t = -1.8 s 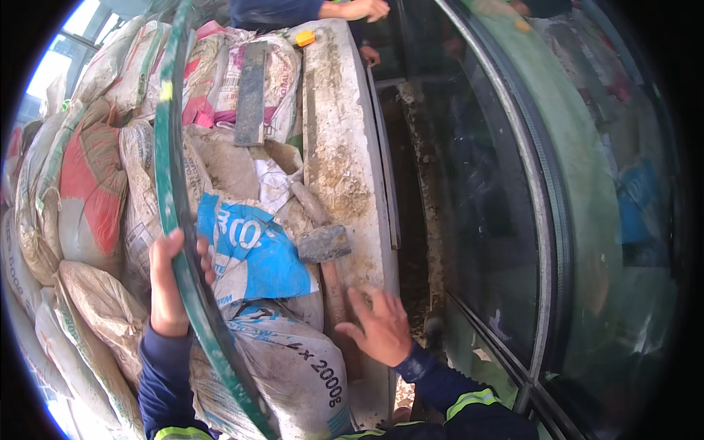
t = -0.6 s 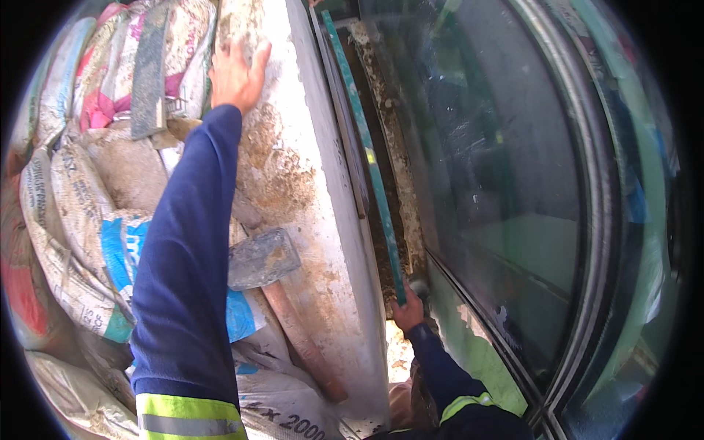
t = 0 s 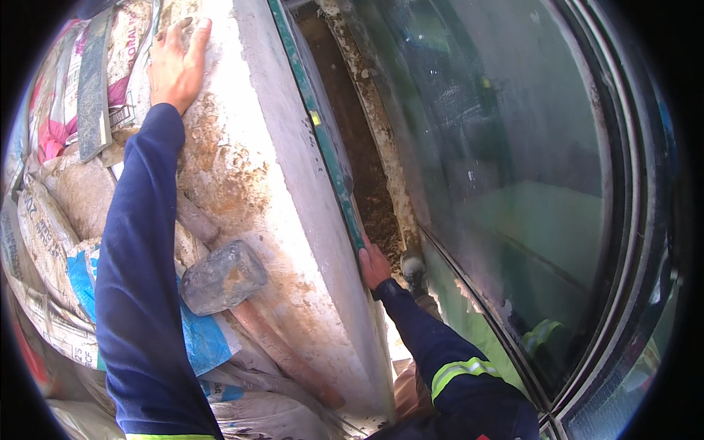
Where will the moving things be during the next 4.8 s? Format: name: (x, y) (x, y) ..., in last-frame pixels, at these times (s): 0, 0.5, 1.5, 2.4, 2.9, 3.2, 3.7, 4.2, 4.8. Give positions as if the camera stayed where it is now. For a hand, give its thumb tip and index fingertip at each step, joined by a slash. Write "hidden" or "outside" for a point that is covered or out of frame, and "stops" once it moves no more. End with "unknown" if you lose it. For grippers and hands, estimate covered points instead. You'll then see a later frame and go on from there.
green spirit level: (317, 119) (310, 112) (316, 111) (315, 111) (314, 112) (315, 112) (315, 112) (319, 107) (366, 136)
left hand: (206, 28)/(185, 18) (195, 27)/(181, 20) (189, 27)/(185, 22) (186, 29)/(181, 23) (185, 29)/(181, 23) (188, 29)/(182, 22) (195, 29)/(183, 25) (212, 32)/(191, 24) (283, 310)/(248, 247)
right hand: (360, 252)/(365, 233) (348, 229)/(355, 214) (346, 217)/(357, 196) (347, 216)/(357, 200) (346, 215)/(358, 198) (346, 213)/(361, 195) (348, 213)/(357, 201) (349, 208)/(357, 213) (390, 283)/(406, 271)

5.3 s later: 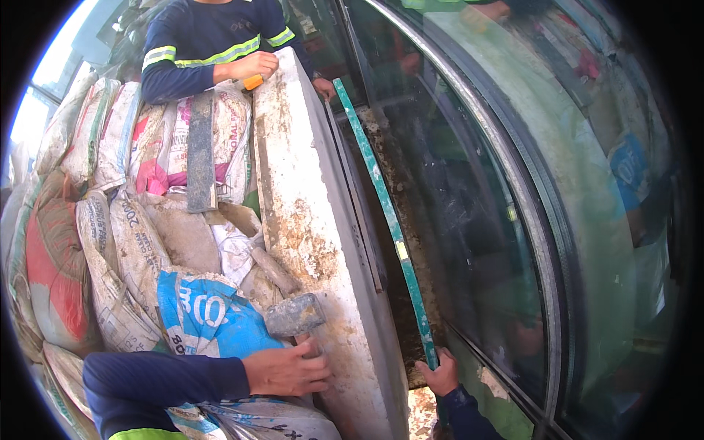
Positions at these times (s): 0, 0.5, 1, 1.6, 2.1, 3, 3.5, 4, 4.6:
green spirit level: (401, 251) (404, 258) (367, 228) (360, 230) (360, 230) (367, 245) stops
rubber mallet with wooden handle: (305, 344) (292, 221) (271, 140) (257, 148) (280, 131) (327, 101) stops
left hand: (307, 384)/(321, 377) (283, 226)/(302, 223) (262, 135)/(277, 123) (251, 141)/(262, 124) (297, 147)/(285, 133) (300, 149)/(285, 134) stops
right hand: (416, 364)/(430, 353) (418, 367)/(428, 356) (389, 309)/(394, 312) (378, 308)/(384, 313) (375, 289)/(385, 281) (381, 298)/(382, 297) (381, 295)/(385, 292) stops

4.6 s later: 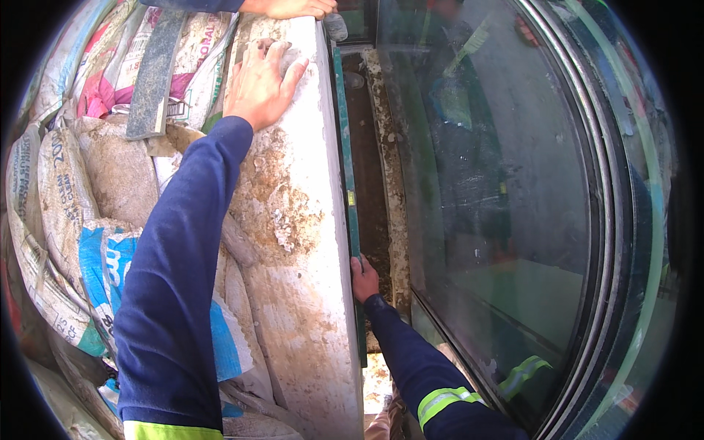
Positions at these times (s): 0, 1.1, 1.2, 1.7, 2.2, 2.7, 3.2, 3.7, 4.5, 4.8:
green spirit level: (351, 198) (350, 198) (350, 200) (351, 199) (349, 202) (392, 233) (310, 274) (191, 205) (216, 145) (219, 154)
rubber mallet with wooden handle: (334, 24) (334, 24) (334, 24) (334, 24) (334, 24) (334, 24) (334, 24) (334, 24) (342, 37) (350, 32)
left hand: (301, 64)/(282, 44) (299, 64)/(281, 47) (299, 65)/(281, 48) (300, 63)/(281, 45) (298, 64)/(281, 46) (295, 59)/(281, 39) (145, 109)/(227, 63) (80, 142)/(138, 94) (106, 38)/outside (116, 50)/(187, 31)
right hand: (354, 259)/(358, 253) (352, 258)/(357, 253) (352, 260)/(359, 255) (353, 259)/(358, 254) (352, 263)/(357, 259) (378, 314)/(392, 290) (340, 363)/(369, 302) (388, 123)/(400, 110) (352, 46)/(339, 45) (354, 53)/(346, 40)

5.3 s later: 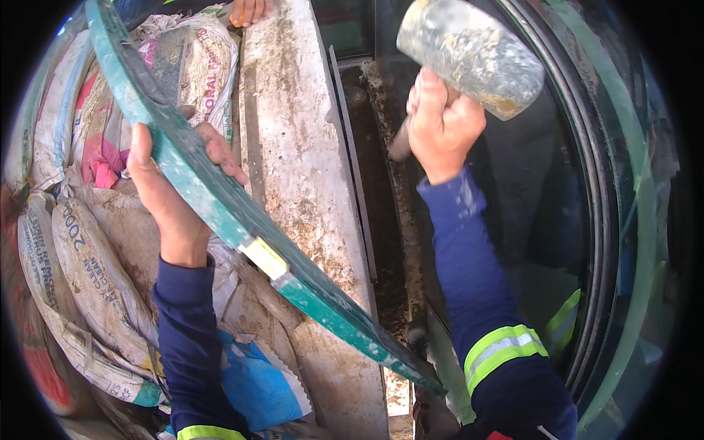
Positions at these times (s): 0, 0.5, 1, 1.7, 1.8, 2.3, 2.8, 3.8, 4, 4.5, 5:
green spirit level: (269, 252) (236, 238) (161, 207) (148, 48) stops
rubber mallet with wooden handle: (449, 88) (419, 120) (391, 111) (355, 78) (353, 86) (351, 87) (352, 92) (358, 61) (356, 80) (396, 31) (367, 36)
left hand: (135, 127)/(201, 106) (109, 132)/(170, 108) (76, 154)/(125, 99) (319, 198)/(308, 156) (318, 203)/(310, 153) stops
right hand: (423, 69)/(417, 81) (385, 195)/(389, 169) (399, 187)/(404, 189) (363, 120)/(368, 132) (362, 122)/(366, 133) (362, 123)/(367, 136) (364, 126)/(369, 140) (370, 113)/(369, 126) (366, 123)/(369, 137) (384, 84)/(374, 96) (380, 94)/(382, 109)

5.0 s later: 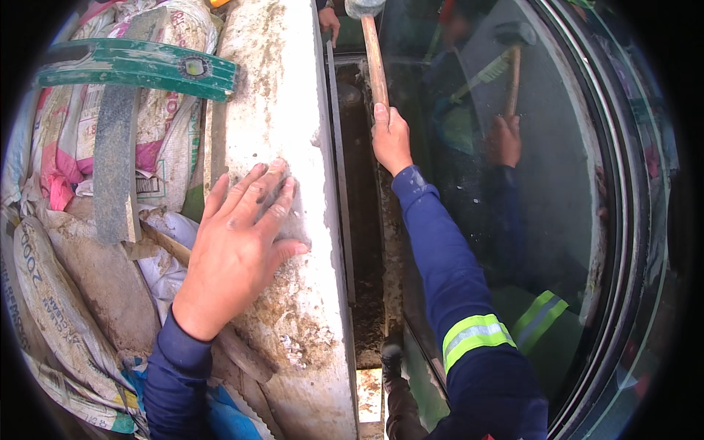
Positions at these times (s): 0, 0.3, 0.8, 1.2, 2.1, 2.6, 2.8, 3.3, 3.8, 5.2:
rubber mallet with wooden handle: (371, 33) (409, 28) (392, 25) (372, 76) (399, 51) (374, 45) (388, 47) (372, 43) (414, 32) (397, 30)
right hand: (376, 103)/(376, 119) (386, 78)/(372, 90) (389, 77)/(381, 94) (376, 113)/(376, 125) (393, 104)/(394, 121) (370, 94)/(374, 99) (377, 103)/(382, 117) (367, 102)/(376, 112) (380, 64)/(399, 72) (376, 100)/(382, 99)

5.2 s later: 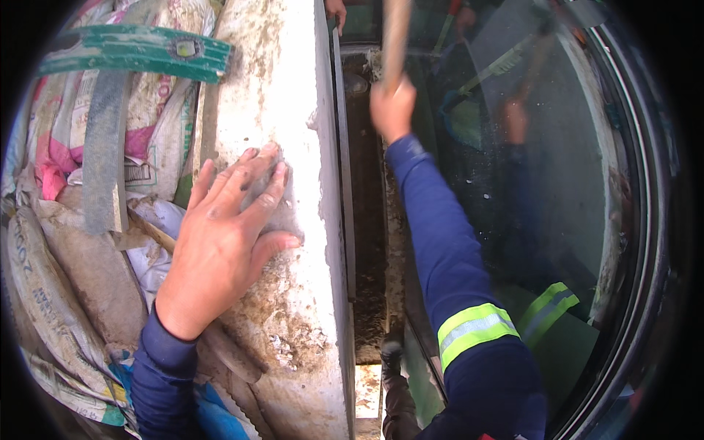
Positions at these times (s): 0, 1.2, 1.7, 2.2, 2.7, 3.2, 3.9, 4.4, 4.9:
green spirit level: hidden hidden hidden (399, 309) (351, 220) (345, 221) (365, 260) (355, 252) (345, 244)
rubber mallet with wooden handle: (397, 16) hidden hidden (14, 231) (61, 215) (74, 217) (79, 228) (82, 226) (85, 227)

